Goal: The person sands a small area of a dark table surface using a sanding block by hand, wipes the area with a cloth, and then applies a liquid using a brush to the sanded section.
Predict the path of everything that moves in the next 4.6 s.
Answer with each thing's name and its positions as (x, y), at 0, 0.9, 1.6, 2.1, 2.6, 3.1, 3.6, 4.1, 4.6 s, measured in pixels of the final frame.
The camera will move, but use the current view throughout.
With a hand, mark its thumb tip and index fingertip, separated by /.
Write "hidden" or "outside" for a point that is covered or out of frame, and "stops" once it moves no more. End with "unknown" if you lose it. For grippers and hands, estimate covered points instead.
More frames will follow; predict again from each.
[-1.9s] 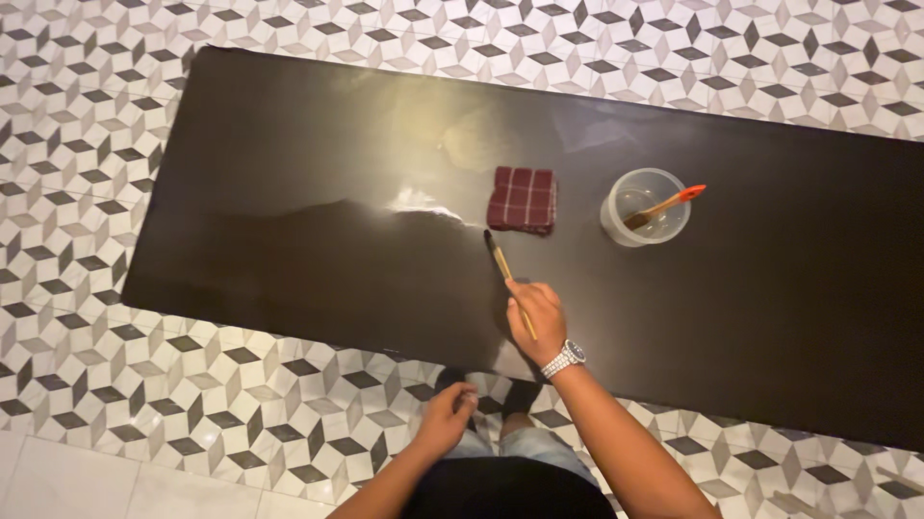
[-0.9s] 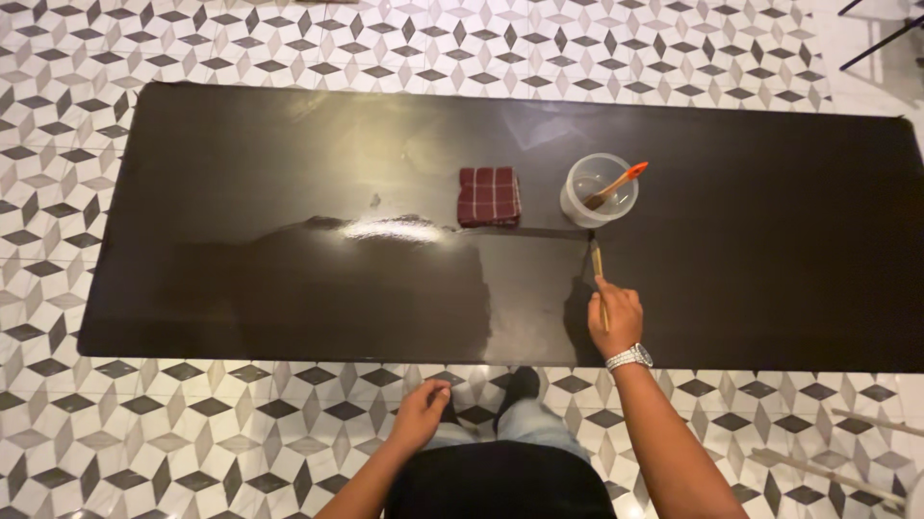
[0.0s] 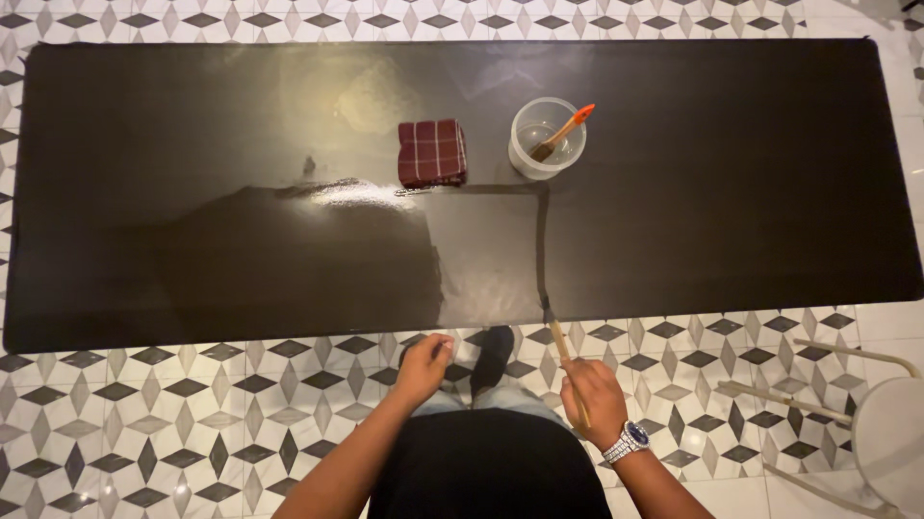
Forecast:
long wooden-handled paintbrush: (564, 355) (437, 363) (534, 373) (445, 376) (538, 366) (570, 370) (577, 349) (573, 299) (580, 248)
left hand: (449, 345)/(450, 341) (392, 362)/(394, 358) (417, 354)/(418, 349) (408, 350)/(412, 349) (404, 346)/(408, 348) (422, 340)/(423, 339) (436, 342)/(437, 342) (435, 337)/(436, 338) (437, 336)/(437, 334)
right hand: (567, 379)/(564, 360) (442, 381)/(433, 364) (532, 391)/(527, 372) (452, 395)/(439, 372) (541, 383)/(537, 369) (574, 385)/(569, 369) (584, 369)/(576, 352) (578, 315)/(572, 301) (582, 263)/(577, 249)

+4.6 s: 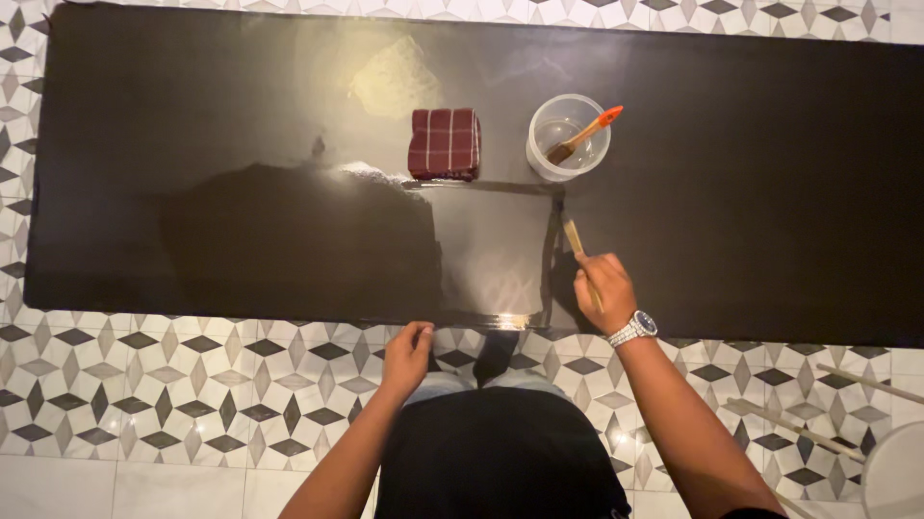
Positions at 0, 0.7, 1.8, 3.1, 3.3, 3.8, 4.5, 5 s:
long wooden-handled paintbrush: (580, 255) (583, 324) (577, 384) (579, 380) (583, 374) (573, 323) (575, 251) (575, 261)
right hand: (582, 271)/(577, 256) (587, 342)/(583, 325) (584, 400)/(576, 385) (592, 400)/(580, 385) (589, 388)/(580, 373) (578, 340)/(572, 326) (579, 268)/(572, 253) (579, 279)/(573, 263)

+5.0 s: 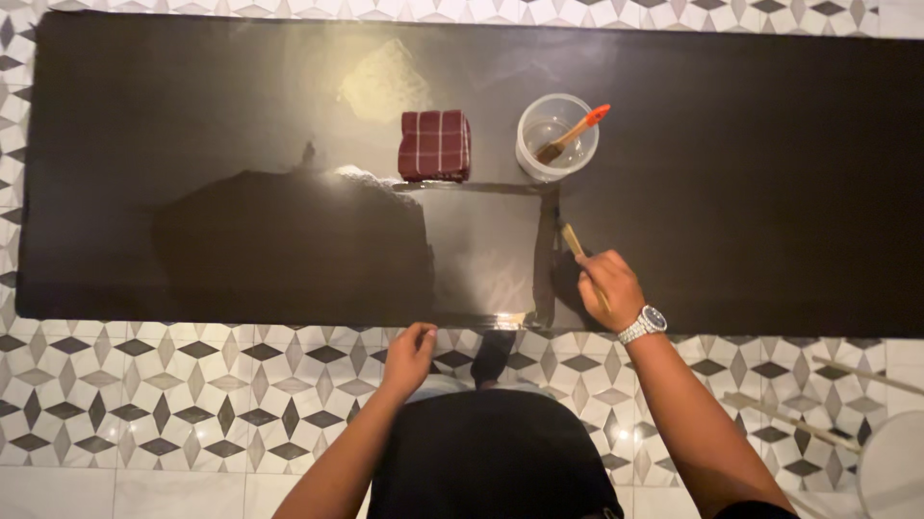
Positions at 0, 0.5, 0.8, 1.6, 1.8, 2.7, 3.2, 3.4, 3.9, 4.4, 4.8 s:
long wooden-handled paintbrush: (580, 257) (570, 381) (561, 398) (542, 376) (482, 374) (501, 366) (454, 366) (405, 364) (437, 363) stops
left hand: (432, 333)/(432, 330) (428, 334)/(428, 332) (429, 340)/(428, 337) (410, 345)/(411, 342) (409, 342)/(409, 340) (353, 334)/(356, 330) (343, 328)/(342, 324) (355, 337)/(355, 330) (354, 334)/(357, 327) (364, 339)/(366, 334) (366, 343)/(366, 337)
right hand: (585, 274)/(579, 259) (573, 399)/(567, 382) (566, 414)/(559, 395) (539, 387)/(535, 373) (488, 399)/(481, 379) (498, 381)/(497, 368) (455, 385)/(450, 373) (412, 387)/(403, 374) (451, 381)/(443, 365) (456, 392)/(450, 378) (452, 384)/(445, 367)

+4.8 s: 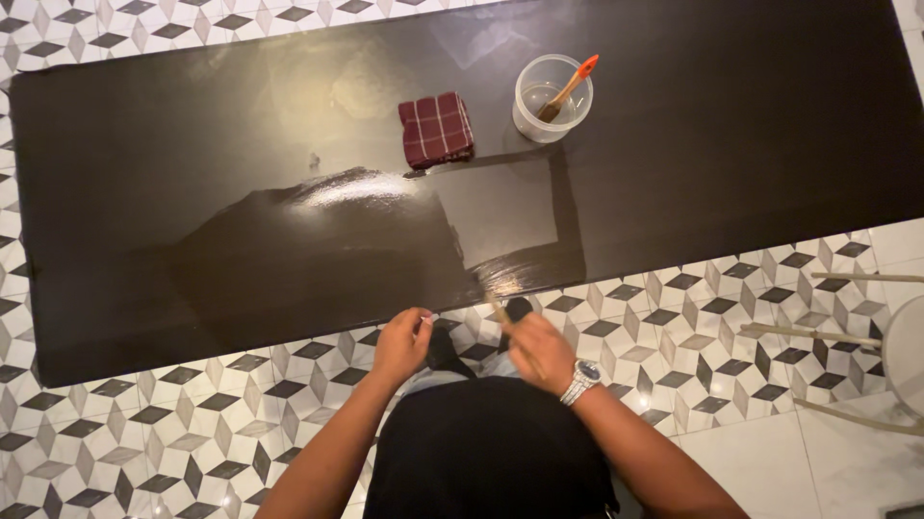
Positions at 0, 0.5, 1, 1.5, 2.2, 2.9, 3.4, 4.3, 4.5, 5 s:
long wooden-handled paintbrush: (507, 326) (501, 316) (508, 318) (508, 305) (533, 277) (552, 252) (552, 257) (515, 282) (517, 279) (500, 288)
left hand: (429, 320)/(427, 316) (434, 323)/(434, 319) (436, 322)/(436, 318) (431, 326)/(430, 321) (446, 317)/(444, 314) (445, 324)/(445, 319) (437, 323)/(436, 320) (444, 323)/(443, 320) stops
right hand: (524, 338)/(514, 323) (517, 331)/(507, 315) (522, 335)/(512, 319) (519, 319)/(509, 302) (535, 287)/(529, 276) (551, 270)/(548, 249) (559, 264)/(555, 257) (516, 293)/(515, 289) (518, 288)/(515, 277) (507, 304)/(503, 293)

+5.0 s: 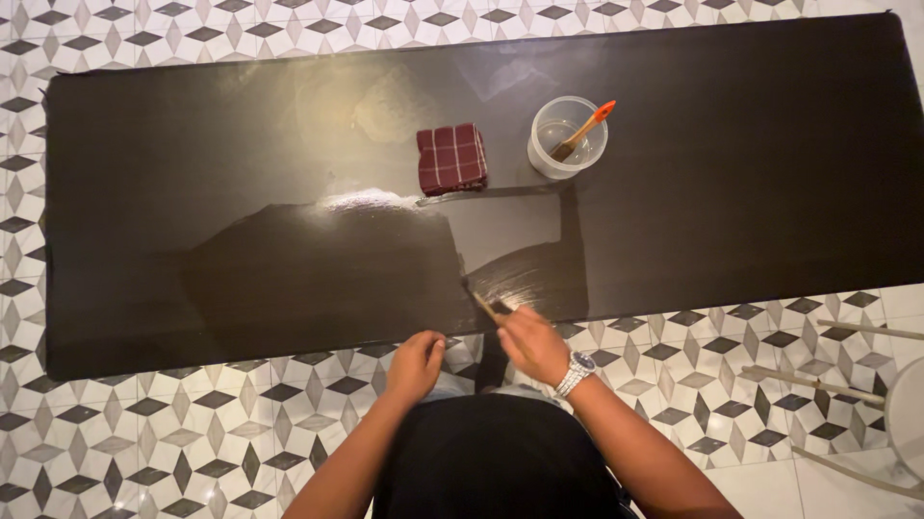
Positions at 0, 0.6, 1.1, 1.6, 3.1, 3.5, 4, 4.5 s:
long wooden-handled paintbrush: (498, 319) (492, 312) (497, 306) (504, 300) (580, 257) (537, 273) (484, 295) (483, 295)
right hand: (505, 336)/(501, 324) (499, 328)/(495, 312) (504, 314)/(501, 299) (515, 309)/(516, 305) (575, 257)/(578, 250) (536, 279)/(536, 272) (489, 306)/(485, 294) (489, 307)/(484, 295)

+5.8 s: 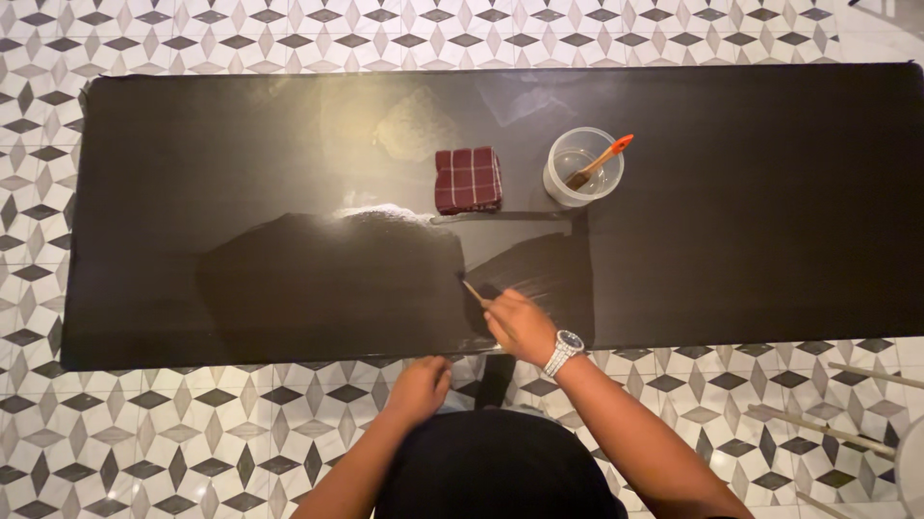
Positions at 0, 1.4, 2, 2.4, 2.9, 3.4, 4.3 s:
long wooden-handled paintbrush: (487, 307) (574, 259) (589, 264) (578, 276) (586, 272) (600, 269) (569, 257)
right hand: (491, 319)/(487, 306) (576, 264)/(574, 253) (591, 265)/(589, 258) (578, 279)/(576, 270) (581, 280)/(578, 265) (601, 271)/(598, 264) (567, 265)/(566, 252)

